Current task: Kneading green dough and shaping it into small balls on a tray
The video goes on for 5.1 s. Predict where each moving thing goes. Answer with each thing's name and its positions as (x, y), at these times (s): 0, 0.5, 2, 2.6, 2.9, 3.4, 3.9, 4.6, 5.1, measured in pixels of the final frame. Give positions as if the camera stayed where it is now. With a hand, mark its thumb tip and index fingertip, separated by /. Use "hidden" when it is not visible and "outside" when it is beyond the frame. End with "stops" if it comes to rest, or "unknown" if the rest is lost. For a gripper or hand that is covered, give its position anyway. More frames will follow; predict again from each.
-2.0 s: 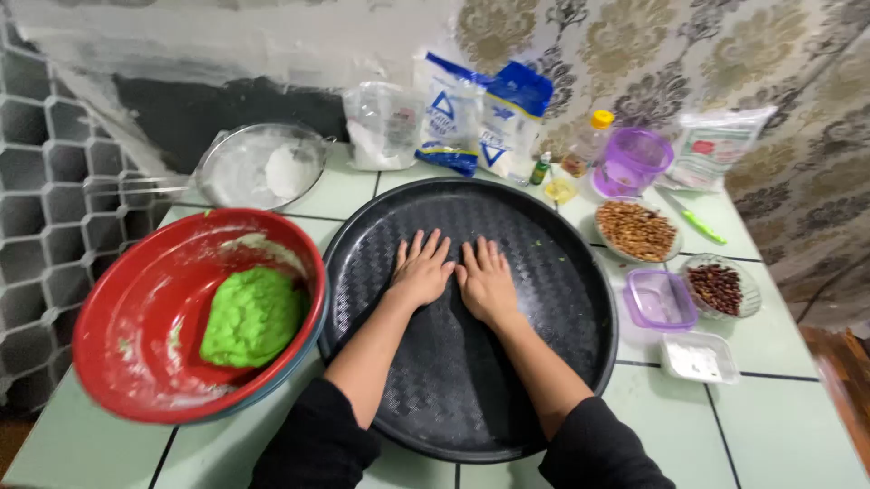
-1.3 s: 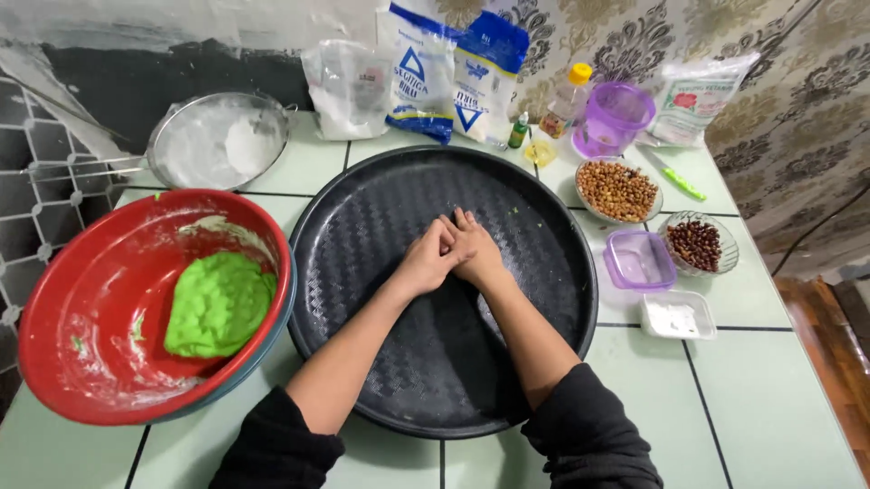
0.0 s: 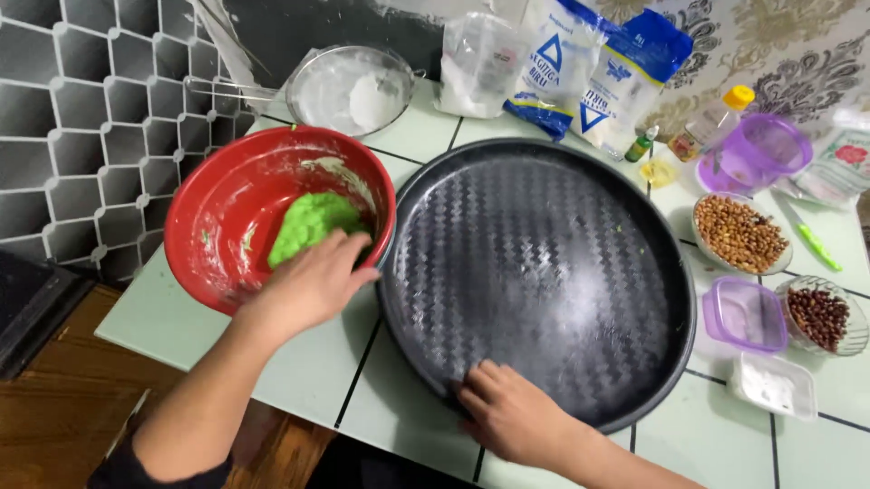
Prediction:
small piece of green dough: hidden hidden (346, 219) (358, 218) (365, 218) (534, 250) (575, 248) (563, 258) (561, 259)
left hand: (380, 268)/(366, 242) (344, 235)/(349, 210) (329, 245)/(350, 218) (332, 227)/(353, 216) (328, 232)/(363, 218) (432, 227)/(446, 195) (581, 260)/(581, 243) (569, 262)/(568, 252) (572, 261)/(571, 244)
right hand: (455, 426)/(468, 407) (380, 260)/(366, 242) (349, 229)/(330, 214) (352, 233)/(337, 213) (355, 232)/(341, 214) (547, 265)/(554, 203) (592, 257)/(601, 234) (574, 269)/(580, 239) (567, 266)/(568, 250)

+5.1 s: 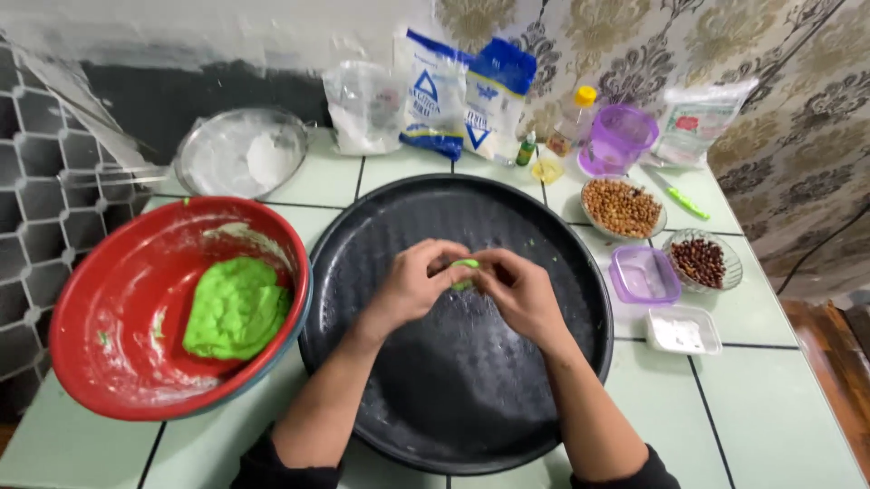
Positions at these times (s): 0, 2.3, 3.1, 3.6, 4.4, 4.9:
left hand: (472, 270)/(469, 254) (447, 279)/(462, 266) (462, 266)/(463, 261) (456, 270)/(460, 257) (453, 269)/(456, 256) (466, 268)/(466, 261)

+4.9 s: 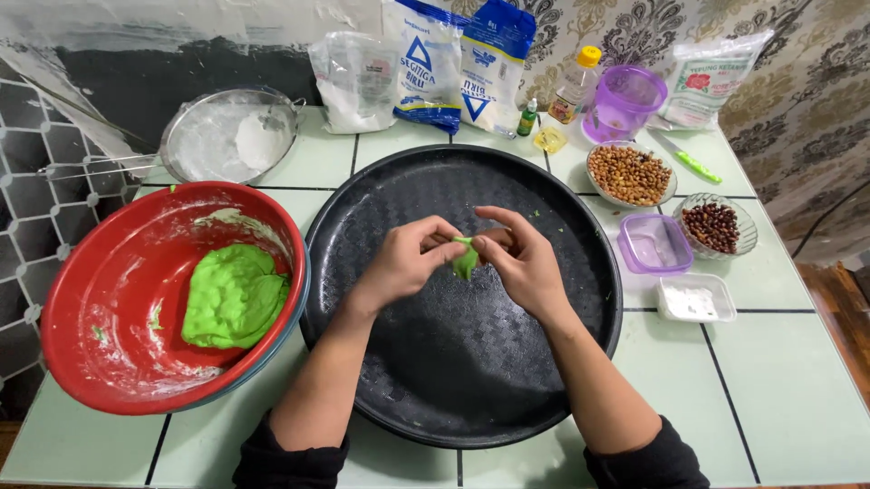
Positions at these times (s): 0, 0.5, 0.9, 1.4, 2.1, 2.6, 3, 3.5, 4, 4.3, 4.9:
left hand: (466, 247)/(466, 240) (463, 249)/(457, 228) (450, 245)/(453, 219) (453, 266)/(455, 256) (449, 286)/(454, 272) (441, 300)/(445, 284) (437, 294)/(444, 276) (429, 307)/(440, 278) (422, 305)/(434, 281) (424, 311)/(434, 285) (423, 315)/(433, 286)
right hand: (477, 243)/(476, 209) (474, 246)/(478, 222) (482, 237)/(480, 215) (480, 253)/(482, 227) (634, 222)/(622, 211) (638, 269)/(638, 265) (483, 286)/(466, 265) (446, 310)/(448, 270) (452, 318)/(451, 275) (464, 301)/(461, 263) (448, 342)/(450, 289)

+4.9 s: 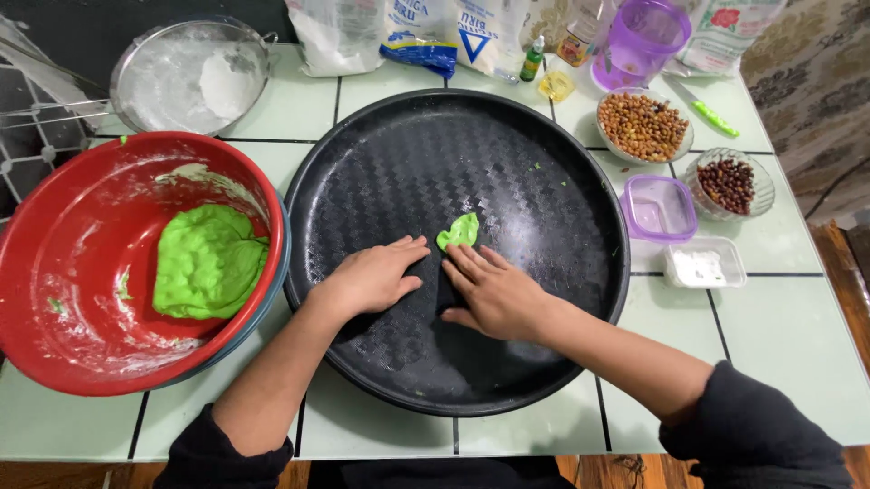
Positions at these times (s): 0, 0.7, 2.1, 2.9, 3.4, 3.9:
small piece of green dough: (459, 232) (456, 234) (482, 198) (471, 193) (475, 197) (453, 162)
left hand: (417, 280)/(427, 248) (416, 283)/(426, 247) (465, 216)/(472, 196) (478, 205)/(474, 182) (456, 196)/(456, 179) (457, 183)/(460, 162)
right hand: (443, 308)/(445, 251) (462, 273)/(458, 229) (511, 172)/(504, 154) (487, 200)/(478, 180) (506, 198)/(500, 180) (457, 218)/(463, 157)

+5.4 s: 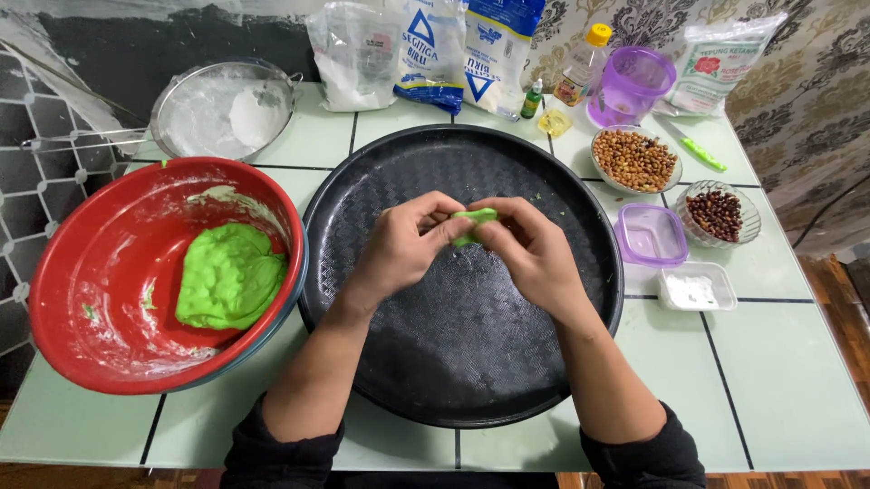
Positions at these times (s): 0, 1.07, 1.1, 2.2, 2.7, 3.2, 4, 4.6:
left hand: (475, 226)/(474, 221) (458, 205)/(453, 197) (460, 206)/(457, 198) (457, 233)/(455, 215) (474, 229)/(474, 228) (456, 206)/(468, 208) (464, 214)/(468, 209) (481, 224)/(470, 203)
right hand: (483, 224)/(474, 211) (478, 222)/(485, 192) (477, 223)/(480, 197) (493, 214)/(496, 186) (481, 224)/(483, 189) (465, 234)/(463, 223) (486, 223)/(481, 197) (487, 225)/(473, 208)

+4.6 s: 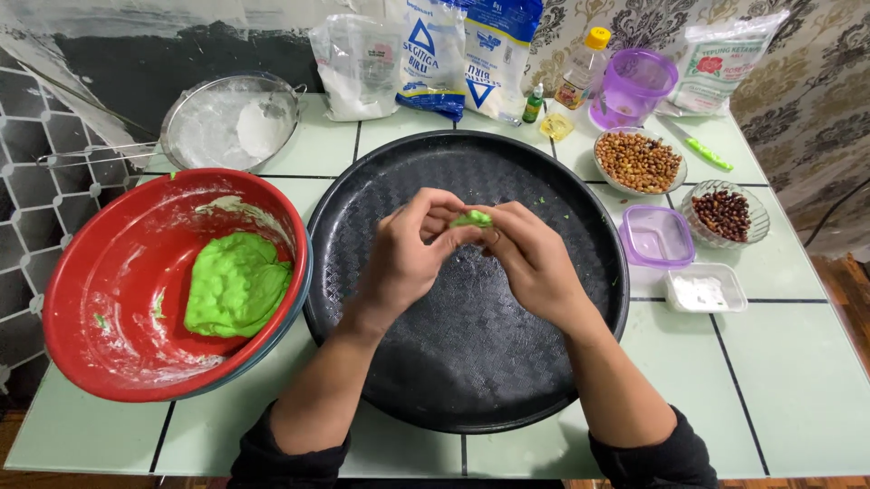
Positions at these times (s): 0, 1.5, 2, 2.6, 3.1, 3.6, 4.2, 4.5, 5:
small piece of green dough: (472, 219) (472, 225) (466, 236) (472, 227) (471, 226) (470, 231) (466, 214) (471, 223) (473, 224)
left hand: (480, 228)/(470, 206) (460, 225)/(468, 206) (475, 242)/(478, 222) (465, 243)/(466, 231) (462, 240)/(467, 223) (464, 220)/(467, 219) (468, 224)/(465, 200) (462, 213)/(463, 214) (472, 221)/(461, 245)
right hand: (487, 228)/(473, 212) (481, 235)/(477, 213) (486, 227)/(487, 214) (493, 217)/(490, 197) (478, 225)/(478, 202) (482, 227)/(482, 210) (481, 226)/(476, 204) (480, 228)/(477, 213) (482, 232)/(475, 205)

